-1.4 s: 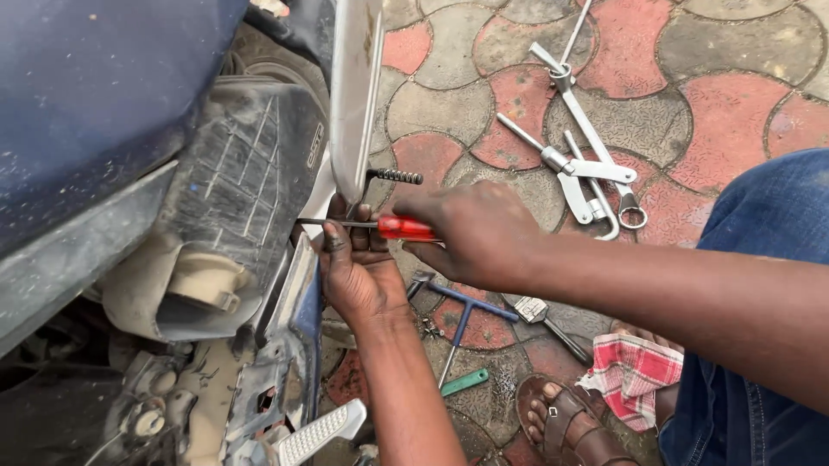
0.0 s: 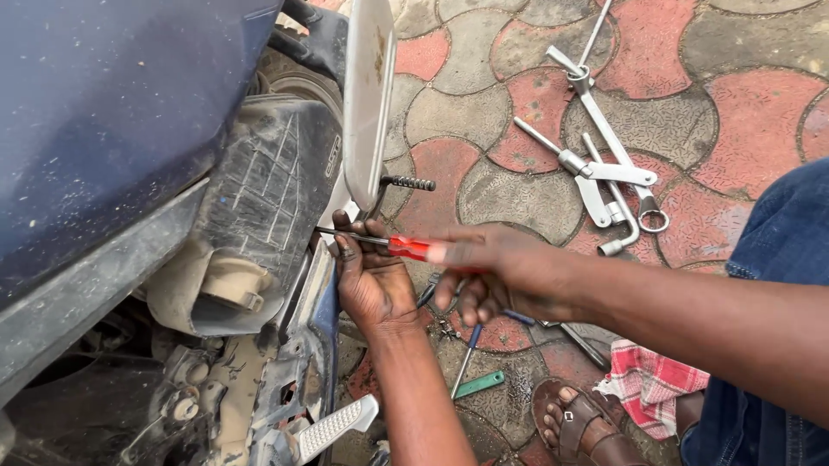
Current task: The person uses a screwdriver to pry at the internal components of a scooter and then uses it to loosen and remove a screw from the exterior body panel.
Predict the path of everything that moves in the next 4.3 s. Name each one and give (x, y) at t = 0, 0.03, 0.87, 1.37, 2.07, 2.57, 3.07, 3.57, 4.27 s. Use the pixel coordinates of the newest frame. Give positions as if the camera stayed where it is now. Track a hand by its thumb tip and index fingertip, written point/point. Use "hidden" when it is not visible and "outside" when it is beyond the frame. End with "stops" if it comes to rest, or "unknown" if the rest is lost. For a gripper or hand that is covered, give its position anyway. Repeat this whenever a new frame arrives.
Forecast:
red-handled screwdriver: (399, 246) (404, 244) (413, 265) (415, 255) (419, 258) (426, 260) stops
left hand: (343, 236)/(343, 215) (341, 237)/(341, 216) (320, 233)/(323, 227) (316, 239)/(322, 241) (319, 241)/(327, 242) (317, 244)/(327, 241) (312, 249)/(322, 242) (309, 245)/(323, 242) (319, 249)/(327, 243)
right hand: (443, 260)/(422, 239) (446, 261)/(426, 253) (443, 266)/(419, 269) (453, 247)/(428, 270) (452, 269)/(431, 245) (452, 263)/(439, 248) (462, 246)/(439, 269) (456, 254)/(449, 270) (452, 252)/(443, 275)

